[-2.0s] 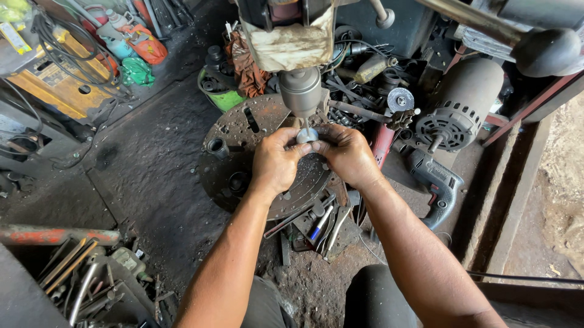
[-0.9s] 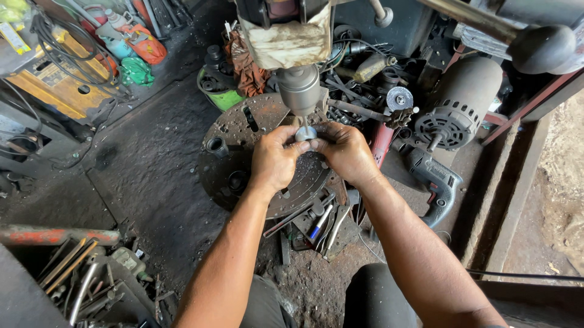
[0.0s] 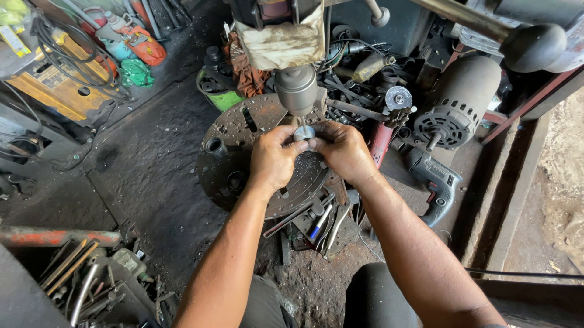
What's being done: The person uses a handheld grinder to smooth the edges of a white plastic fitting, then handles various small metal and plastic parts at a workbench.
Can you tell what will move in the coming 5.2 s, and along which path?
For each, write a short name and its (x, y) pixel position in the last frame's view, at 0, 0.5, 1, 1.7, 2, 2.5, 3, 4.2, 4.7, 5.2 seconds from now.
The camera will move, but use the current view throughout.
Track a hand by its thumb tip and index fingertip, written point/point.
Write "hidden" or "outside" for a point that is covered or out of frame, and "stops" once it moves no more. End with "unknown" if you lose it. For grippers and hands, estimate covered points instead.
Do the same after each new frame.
white plastic bushing: (304, 133) (304, 133) (314, 147) (344, 252) (341, 276) (346, 298) (354, 292) (347, 263) (337, 265) (331, 273)
black metal sleeve housing: (235, 181) (235, 181) (235, 181) (235, 181) (235, 181) hidden hidden (310, 265) (312, 272) (312, 276)
left hand: (309, 141)/(303, 131) (309, 141)/(302, 131) (315, 161)/(301, 146) (344, 273)/(330, 253) (333, 275)/(327, 268) (270, 188)/(258, 162) (278, 92)/(263, 103) (309, 283)/(304, 243) (317, 297)/(309, 256) (318, 300)/(310, 260)
right hand: (303, 141)/(305, 128) (304, 142)/(305, 129) (318, 157)/(319, 145) (347, 262)/(353, 232) (340, 288)/(346, 265) (348, 318)/(349, 288) (356, 311)/(368, 292) (353, 284)/(359, 257) (341, 285)/(343, 261) (335, 292)/(339, 266)

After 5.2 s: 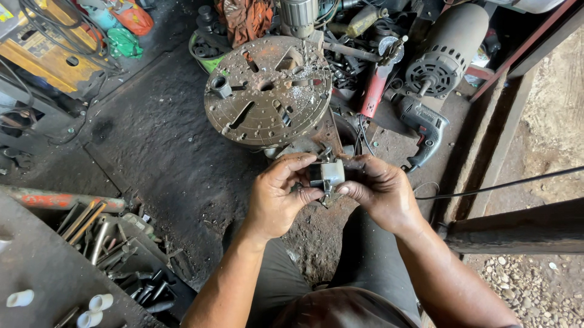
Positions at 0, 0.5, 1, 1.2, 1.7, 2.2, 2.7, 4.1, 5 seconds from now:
white plastic bushing: (332, 172) (328, 149) (327, 153) (325, 150) (330, 154) (332, 158) (329, 159) (319, 168) (318, 171)
black metal sleeve housing: (317, 174) (321, 162) (324, 164) (324, 160) (332, 165) (334, 169) (333, 170) (328, 182) (324, 184)
left hand: (322, 193)/(314, 160) (335, 174)/(311, 149) (325, 178)/(311, 135) (326, 171)/(320, 142) (334, 180)/(322, 148) (335, 179)/(326, 153) (333, 175)/(324, 155) (333, 197)/(311, 149) (318, 195)/(314, 151)
right hand: (336, 190)/(339, 169) (337, 190)/(340, 133) (327, 181)/(330, 140) (329, 173)/(330, 135) (331, 174)/(328, 144) (337, 177)/(331, 152) (342, 176)/(329, 155) (326, 195)/(332, 162) (325, 198)/(337, 161)

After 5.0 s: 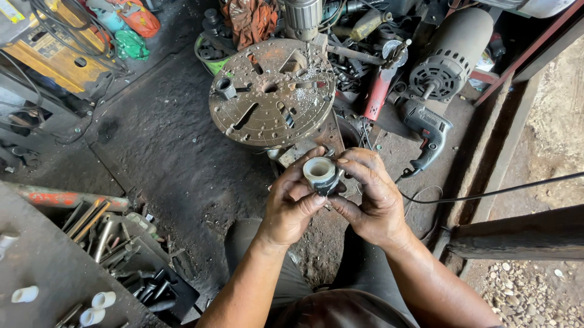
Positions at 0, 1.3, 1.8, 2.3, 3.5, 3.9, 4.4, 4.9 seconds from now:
white plastic bushing: (319, 170) (268, 120) (264, 112) (267, 116) (273, 116) stops
black metal sleeve housing: (325, 183) (272, 128) (270, 119) (271, 125) (275, 127) stops
steel locking pliers: (329, 190) (329, 190) (326, 151) (333, 153) (244, 123) (232, 121) (239, 83) (243, 104)
left hand: (320, 195)/(316, 151) (282, 141)/(259, 104) (283, 137)/(252, 97) (283, 145)/(256, 100) (291, 123)/(265, 118) stops
right hand: (326, 197)/(338, 160) (334, 196)/(337, 191) (320, 182)/(339, 178) (334, 176)/(336, 183) (304, 134)/(317, 124) (296, 128)/(310, 129) (286, 115)/(306, 115) (288, 122)/(305, 121)

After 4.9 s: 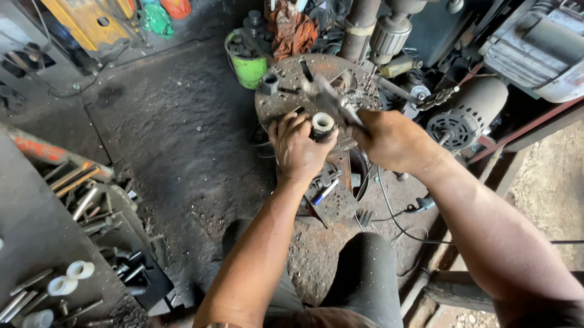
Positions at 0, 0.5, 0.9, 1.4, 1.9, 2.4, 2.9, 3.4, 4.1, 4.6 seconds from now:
white plastic bushing: (322, 122) (323, 119) (321, 121) (320, 122) (321, 120) (318, 114) (314, 119) (352, 177) (386, 247) (373, 249)
black metal sleeve housing: (322, 134) (323, 130) (321, 133) (319, 133) (319, 133) (319, 125) (321, 126) (354, 178) (386, 236) (373, 236)
steel locking pliers: (336, 103) (338, 109) (340, 102) (333, 109) (383, 168) (343, 180) (338, 196) (352, 200) stops
left hand: (333, 133)/(312, 119) (334, 132)/(313, 119) (333, 132)/(312, 119) (332, 132)/(312, 119) (334, 132)/(312, 122) (331, 140)/(315, 103) (328, 132)/(314, 108) (339, 177)/(352, 174) (402, 277)/(383, 226) (387, 273)/(366, 232)
right hand: (346, 132)/(360, 134) (350, 133)/(367, 136) (355, 132)/(370, 137) (350, 141)/(368, 147) (390, 183)/(397, 193) (345, 195)/(347, 199) (325, 204)/(336, 195) (378, 203)/(380, 170) (399, 232)/(381, 214) (386, 252)/(371, 226)

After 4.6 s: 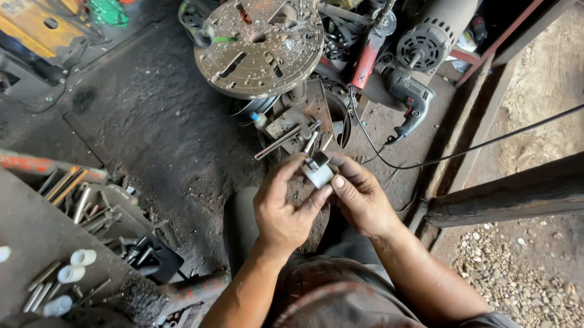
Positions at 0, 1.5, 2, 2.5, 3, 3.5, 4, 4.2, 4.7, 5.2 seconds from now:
white plastic bushing: (318, 174) (290, 143) (292, 139) (295, 88) (295, 48) (286, 39) (295, 18) (297, 14) (301, 18) (303, 17)
black metal sleeve housing: (317, 161) (294, 139) (293, 140) (293, 87) (294, 48) (293, 44) (299, 27) (299, 25) stops
left hand: (329, 190)/(300, 155) (283, 153)/(284, 133) (287, 153)/(293, 138) (284, 104)/(267, 69) (287, 66)/(270, 18) (278, 30)/outside (282, 31)/outside (283, 26)/outside (293, 39)/outside (293, 39)/outside
right hand: (335, 176)/(322, 156) (290, 158)/(297, 133) (290, 154)/(301, 127) (298, 109)/(310, 75) (294, 78)/(322, 42) (306, 53)/(306, 29) (320, 35)/(318, 22) (322, 34)/(320, 20) (326, 30)/(322, 17) (331, 29)/(325, 15)

